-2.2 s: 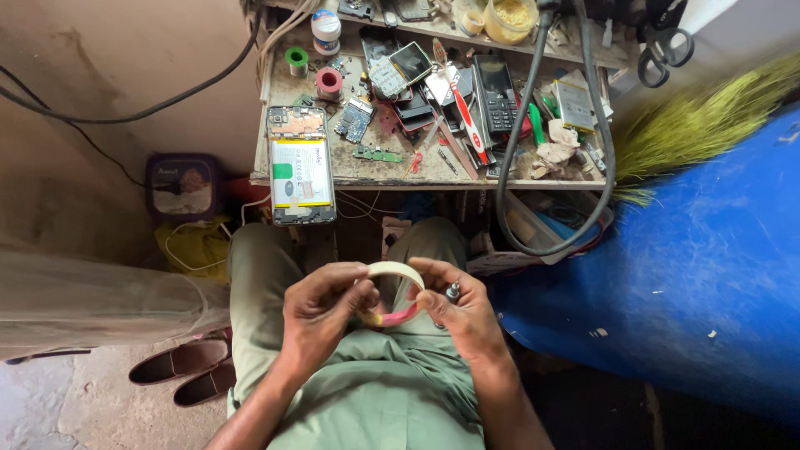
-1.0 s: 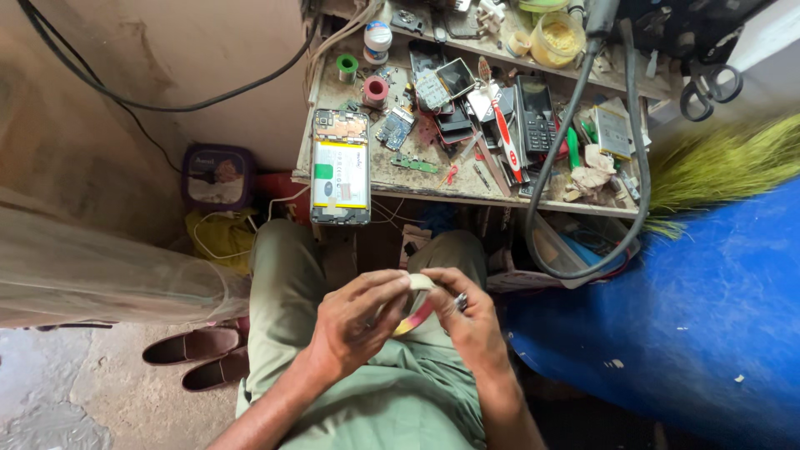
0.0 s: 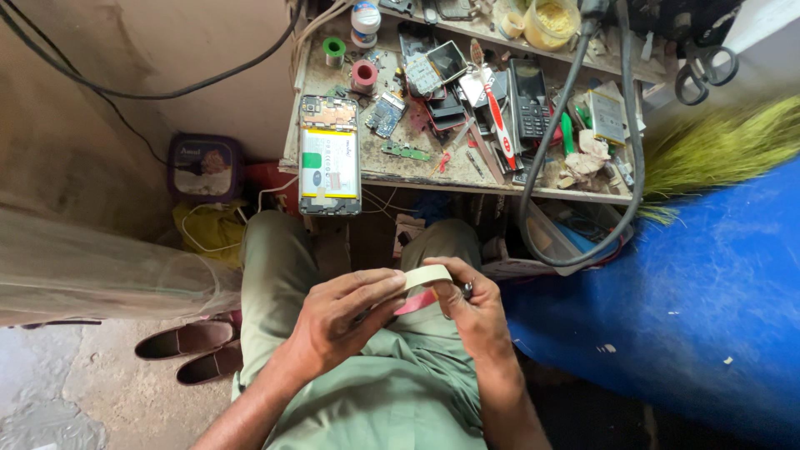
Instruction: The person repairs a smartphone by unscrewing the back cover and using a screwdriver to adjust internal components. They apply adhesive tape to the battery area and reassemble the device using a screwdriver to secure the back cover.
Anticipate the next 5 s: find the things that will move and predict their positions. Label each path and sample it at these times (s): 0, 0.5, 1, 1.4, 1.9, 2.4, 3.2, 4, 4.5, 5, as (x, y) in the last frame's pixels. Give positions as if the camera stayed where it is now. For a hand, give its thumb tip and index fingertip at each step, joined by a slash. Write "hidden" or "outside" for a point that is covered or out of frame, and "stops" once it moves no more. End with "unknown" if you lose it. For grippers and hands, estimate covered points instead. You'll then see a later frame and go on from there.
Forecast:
masking tape roll: (421, 289) (420, 290) (424, 286) (429, 301) (428, 352) (426, 332) (441, 313) (412, 293) stops
silver screwdriver: (468, 289) (469, 288) hidden hidden hidden hidden (449, 358) (432, 322) stops
left hand: (397, 308)/(397, 280) (406, 310)/(393, 292) (412, 316)/(401, 298) (417, 333)/(409, 312) (418, 398)/(408, 360) (431, 379)/(418, 325) (441, 356)/(423, 322) (402, 328)/(386, 301) (399, 322)/(392, 303) (402, 326)/(396, 303)
right hand: (438, 288)/(429, 266) (444, 283)/(430, 261) (455, 276)/(434, 259) (459, 288)/(439, 268) (448, 332)/(425, 312) (451, 313)/(426, 296) (467, 295)/(441, 290) (437, 279)/(414, 268) stops

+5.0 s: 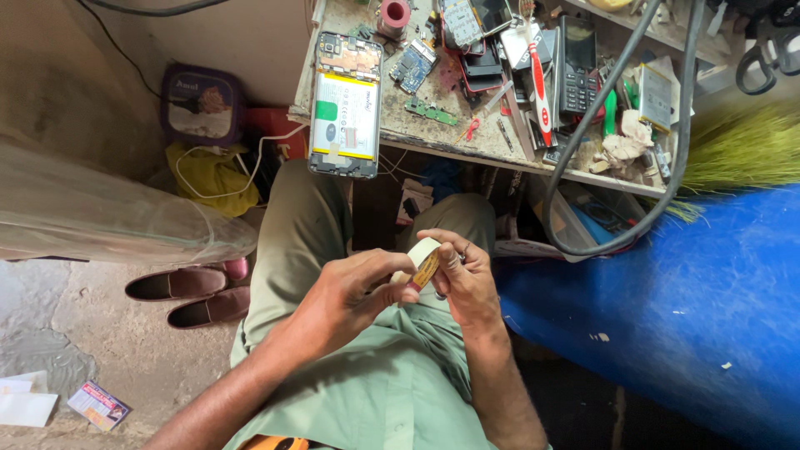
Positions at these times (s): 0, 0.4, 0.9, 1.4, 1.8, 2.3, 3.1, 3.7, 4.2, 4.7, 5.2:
masking tape roll: (421, 265) (421, 265) (423, 245) (413, 247) (416, 244) (405, 248) (376, 292) (348, 319) (341, 304) (341, 308) (352, 318)
silver screwdriver: (441, 294) (441, 294) (478, 268) (464, 284) (461, 284) (447, 289) (409, 323) (609, 120) (589, 133) stops
black-handled scissors: (768, 59) (768, 59) (768, 59) (768, 59) (768, 59) (768, 59) (768, 59) (768, 59) (768, 59) (754, 66) (689, 193)
left hand: (413, 297)/(409, 272) (411, 297)/(408, 272) (396, 266)/(392, 246) (386, 255)/(380, 244) (378, 251)/(375, 233) (376, 244)/(370, 236) (367, 266)/(367, 258) (327, 288)/(342, 284) (318, 277)/(326, 274) (318, 279)/(327, 279) (334, 287)/(348, 286)
right hand: (446, 249)/(422, 236) (446, 249)/(423, 237) (448, 265)/(443, 242) (423, 286)/(430, 264) (425, 284)/(434, 264) (409, 290)/(419, 270) (374, 344)/(377, 325) (593, 132)/(620, 110) (699, 102)/(706, 93) (786, 63)/(781, 70) (714, 252)/(666, 232)

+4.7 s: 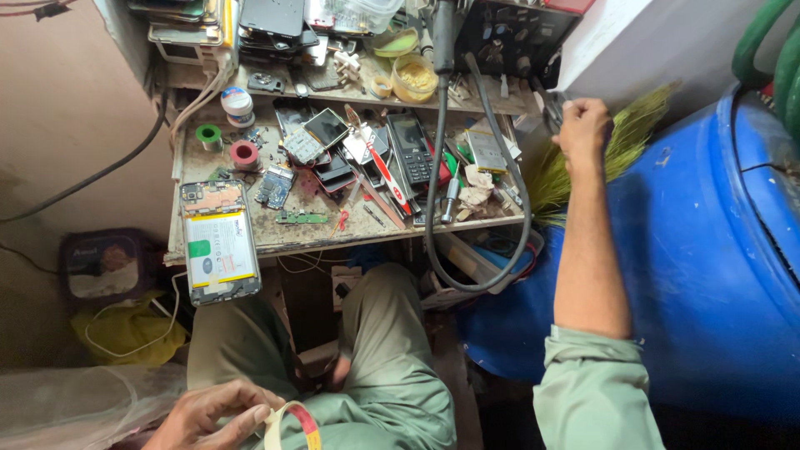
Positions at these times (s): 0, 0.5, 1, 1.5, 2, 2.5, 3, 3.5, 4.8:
masking tape roll: (292, 430) (299, 438) outside outside outside outside (299, 425) (294, 400) outside
black-handled scissors: (552, 110) (542, 217) (385, 415) (422, 397) (398, 399) (502, 308) (568, 115) (552, 93) (552, 93)
small piece of masking tape: hidden hidden hidden hidden hidden hidden (262, 427) (276, 392) hidden
left hand: (260, 410)/(271, 405) (272, 413)/(289, 405) (290, 409)/(300, 404) (292, 416)/(300, 409) (299, 416)/(303, 411) (270, 405)/(278, 394) (250, 413)/(265, 381) (293, 392)/(319, 361) (242, 371)/(241, 342)
right hand: (569, 103)/(571, 108) (579, 256)/(542, 252) (437, 399)/(402, 417) (468, 431)/(425, 384) (443, 413)/(400, 382) (518, 319)/(490, 298) (588, 117)/(573, 128) (557, 105)/(571, 96) outside

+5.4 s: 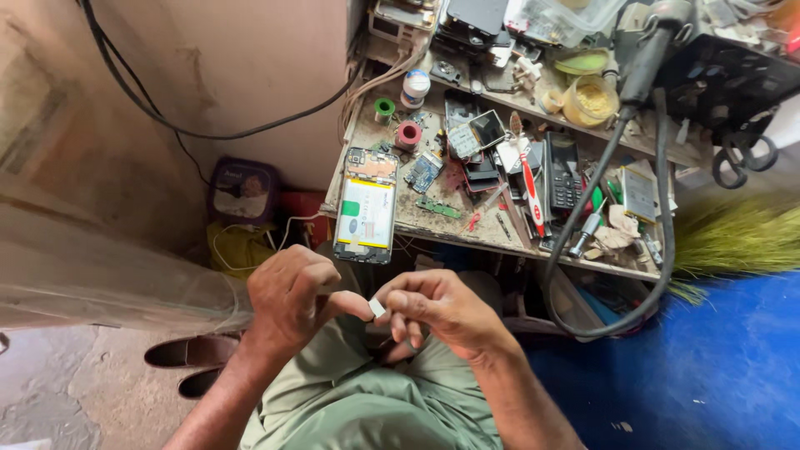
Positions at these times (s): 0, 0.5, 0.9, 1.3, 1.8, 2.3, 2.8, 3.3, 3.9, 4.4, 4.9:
opened smartphone with exposed battery: (366, 206) (371, 203) (386, 226) (368, 314) (373, 334) (371, 333) (365, 339) (365, 344) (357, 345) (329, 332) (326, 328)
small piece of masking tape: (376, 307) (414, 246) (420, 236) (392, 306) (387, 306) (383, 308) (376, 313) (372, 314) (367, 316) (337, 307) (333, 303)
black smartphone back cover: (478, 13) (478, 13) (478, 13) (478, 13) (478, 13) (478, 13) (478, 13) (478, 13) (478, 13) (478, 13) outside
left hand: (373, 314)/(330, 277) (339, 240)/(346, 246) (363, 273)/(377, 273) (360, 298)/(368, 283) (374, 320)/(377, 303) (374, 326)/(371, 302) (363, 328)/(367, 313) (361, 328)/(366, 314) (349, 325)/(358, 314) (324, 322)/(329, 301) (320, 318)/(325, 299)
right hand: (394, 299)/(380, 306) (428, 258)/(416, 252) (411, 264)/(419, 242) (393, 325)/(394, 305) (393, 310)/(389, 306) (384, 312)/(386, 306) (385, 311)/(383, 293) (374, 311)/(374, 304) (378, 311)/(376, 299) (533, 91)/(537, 85) (499, 39)/(501, 30)

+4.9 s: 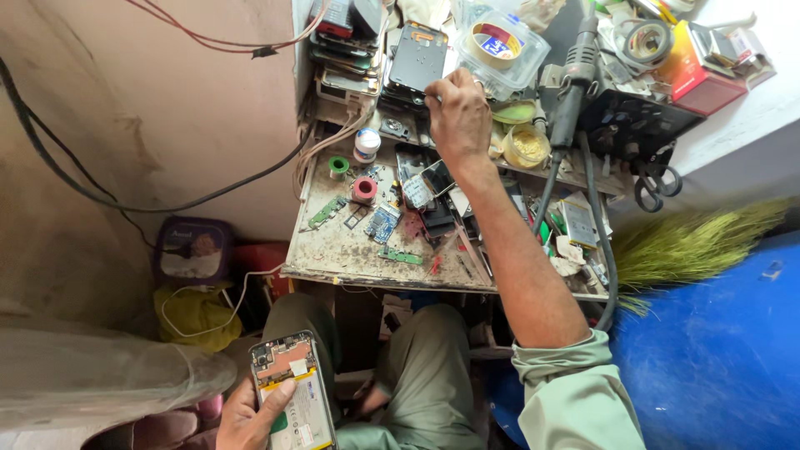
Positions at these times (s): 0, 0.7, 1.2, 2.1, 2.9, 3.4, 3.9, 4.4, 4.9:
opened smartphone with exposed battery: (294, 396) (290, 393) (295, 402) (281, 409) (285, 405) (288, 407) (299, 408) (308, 414) (322, 402)
small piece of masking tape: (299, 366) (295, 364) (301, 367) (287, 376) (292, 375) (294, 374) (307, 372) (316, 375) (331, 367)
black smartphone back cover: (419, 58) (433, 68) (421, 191) (337, 244) stops
red and white toothbrush: (474, 220) (474, 220) (474, 220) (474, 220) (468, 226) (448, 231) stops
white and black Celkon battery: (461, 200) (461, 200) (461, 200) (461, 200) (461, 200) (483, 191) (462, 234) (445, 261) (445, 261)
black motherboard cover plate: hidden hidden hidden hidden hidden hidden (474, 196) (457, 183) (544, 217)
left hand: (287, 386)/(290, 363) (284, 384)/(287, 360) (288, 386)/(293, 364) (275, 395)/(278, 374) (280, 394)/(282, 370) (282, 393)/(285, 369) (294, 391)/(299, 367) (304, 393)/(309, 373) (319, 385)/(329, 369)
right hand: (428, 100)/(429, 93) (455, 109)/(458, 105) (458, 249)/(460, 240) (396, 292)/(388, 277) (470, 210)/(465, 176) (475, 222)/(487, 176) (454, 247)/(473, 222) (447, 196)/(461, 159) (554, 220)/(569, 213)

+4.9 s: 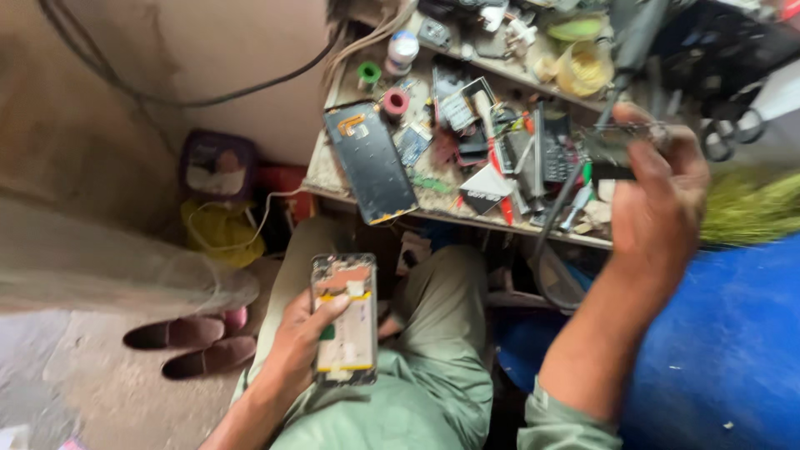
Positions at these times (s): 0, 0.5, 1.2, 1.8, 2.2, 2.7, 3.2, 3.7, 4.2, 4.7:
opened smartphone with exposed battery: (344, 319) (356, 324) (368, 340) (373, 341) (371, 341) (370, 351) (371, 353) (370, 356) (371, 352) (354, 349)
small piece of masking tape: (355, 288) (366, 294) (379, 309) hidden hidden hidden hidden hidden hidden hidden
black motherboard cover plate: (619, 148) (426, 308) (397, 299) (370, 308) (369, 304) (372, 317) (374, 324) (372, 327) (371, 320) (353, 316)
left hand: (342, 302)/(353, 290) (357, 307)/(368, 291) (351, 328)/(375, 293) (358, 342)/(374, 298) (350, 313)/(374, 297) (351, 315)/(376, 309) (353, 308)/(366, 324) (367, 323)/(377, 320) (367, 318)/(373, 314) (350, 312)/(355, 309)
right hand: (628, 153)/(649, 146) (443, 322)/(439, 307) (407, 312)/(410, 300) (387, 323)/(383, 314) (388, 323)/(378, 314) (406, 307)/(402, 289) (401, 313)/(394, 304) (401, 314)/(394, 308) (404, 305)/(395, 299) (538, 177)/(541, 171)

